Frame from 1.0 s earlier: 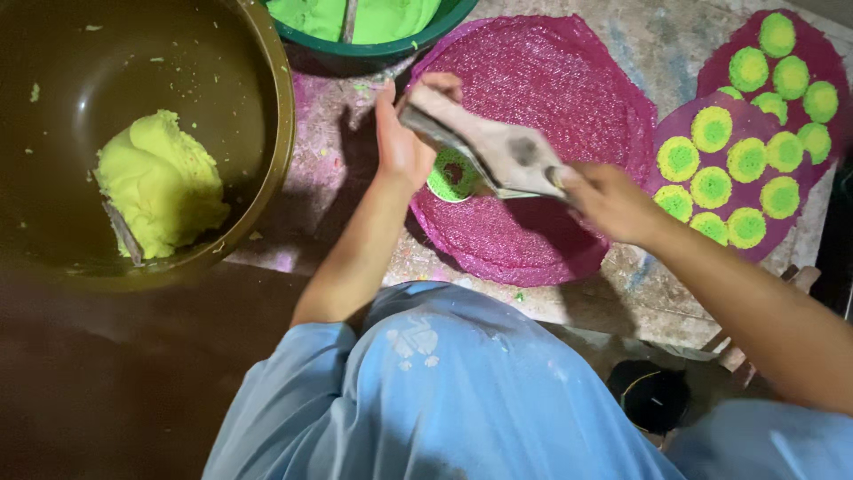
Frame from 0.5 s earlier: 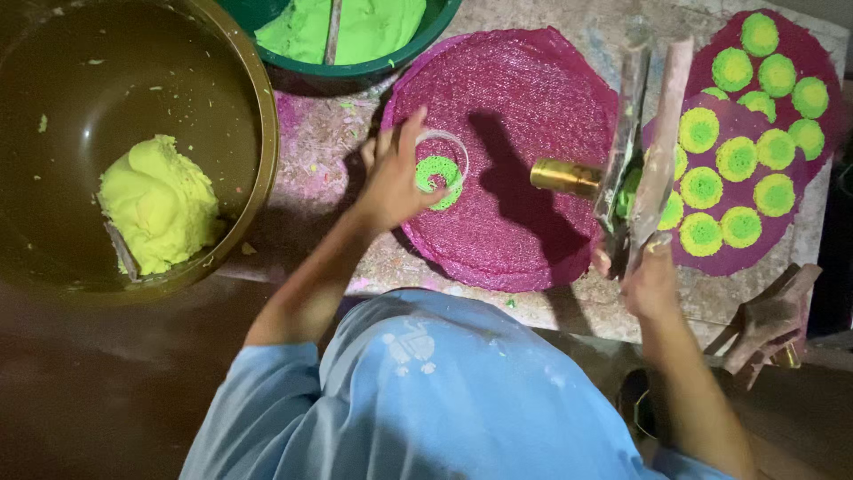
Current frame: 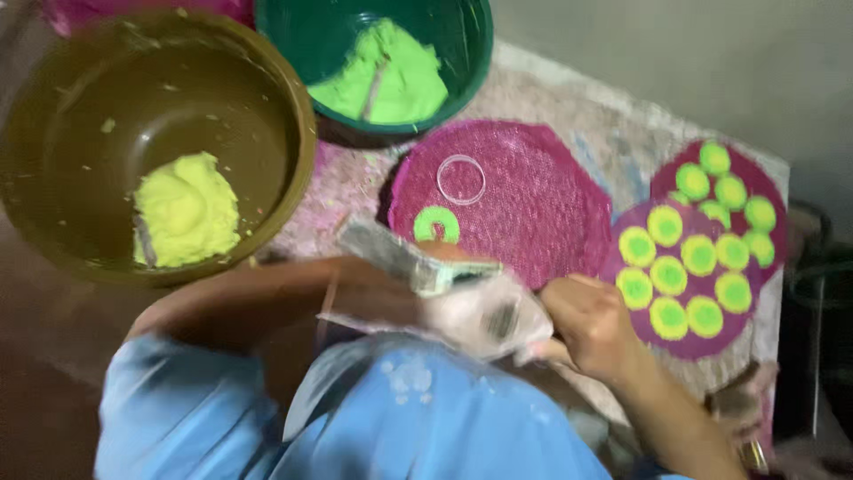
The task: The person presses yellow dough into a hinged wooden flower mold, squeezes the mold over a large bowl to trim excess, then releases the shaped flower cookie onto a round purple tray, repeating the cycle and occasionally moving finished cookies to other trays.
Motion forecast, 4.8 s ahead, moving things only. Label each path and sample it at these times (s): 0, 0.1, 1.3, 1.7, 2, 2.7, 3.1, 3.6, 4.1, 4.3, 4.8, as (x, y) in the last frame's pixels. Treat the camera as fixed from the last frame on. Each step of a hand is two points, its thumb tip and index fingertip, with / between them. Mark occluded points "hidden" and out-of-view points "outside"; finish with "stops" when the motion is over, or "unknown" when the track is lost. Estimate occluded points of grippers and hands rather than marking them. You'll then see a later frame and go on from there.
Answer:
hinged wooden dough press: (460, 296) (446, 333) outside (295, 7) (289, 6) (334, 71) (327, 70) (315, 41) (317, 32) (309, 38) (308, 76)
flat spatula with green dough smears: (373, 91) (373, 91) hidden hidden (377, 129) (323, 20) (329, 31) outside (358, 84) (354, 88) (321, 69)
left hand: (464, 362)/(502, 303) (435, 372)/(467, 323) (302, 31)/(304, 32) (322, 19)/outside (318, 14)/outside (354, 88)/(361, 53) (350, 96)/(352, 73) (331, 59)/(326, 17) (335, 54)/outside (326, 53)/outside (318, 78)/(334, 81)
right hand: (522, 348)/(542, 305) (510, 348)/(521, 286) (395, 77)/(406, 80) (392, 105)/(396, 108) (406, 151)/(391, 142) (365, 42)/(366, 36) (356, 67)/(367, 65) (368, 77)/(350, 23) (380, 123)/(383, 100) (378, 113)/(378, 103) (382, 106)/(375, 89)

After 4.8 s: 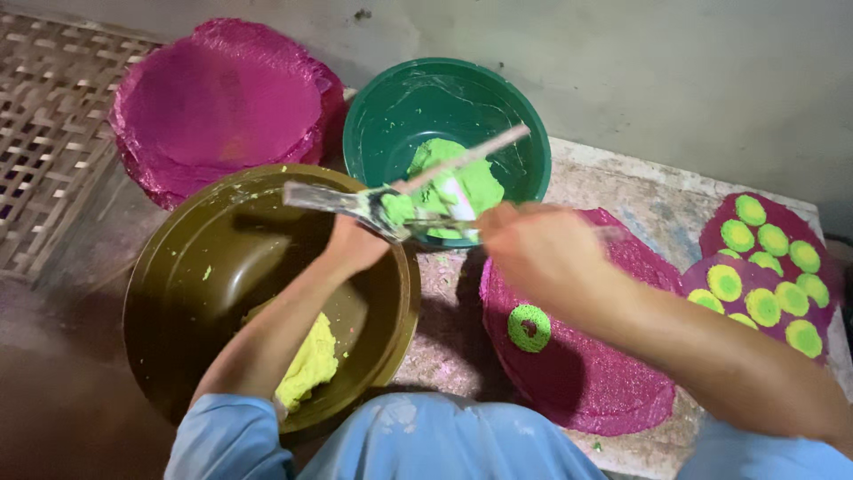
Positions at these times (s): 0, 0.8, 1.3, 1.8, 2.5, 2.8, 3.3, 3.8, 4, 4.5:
hinged wooden dough press: (393, 203) (385, 159) (434, 156) (510, 379) (659, 353) (720, 367) (690, 368) (648, 373) (578, 393) (597, 348)
round magenta mesh tray: (584, 323) (584, 323) (584, 323) (584, 323) (584, 323) (564, 309) (564, 309) (591, 317) stops
flat spatula with green dough smears: (450, 224) (431, 204) (469, 227) stops
left hand: (404, 204)/(415, 203) (403, 172)/(378, 130) (411, 217)/(425, 210) (507, 375)/(500, 351) (552, 329)/(571, 281) (493, 282)/(487, 259) (504, 366)/(496, 327) (533, 348)/(529, 302) (501, 298)/(559, 275) (520, 290)/(536, 262)
right hand: (504, 246)/(493, 230) (446, 226)/(444, 206) (509, 156)/(496, 105) (579, 425)/(621, 414) outside/(656, 367) outside/(676, 385) (718, 479)/(642, 381) outside/(622, 399) (685, 445)/(595, 424) (686, 382)/(648, 398)

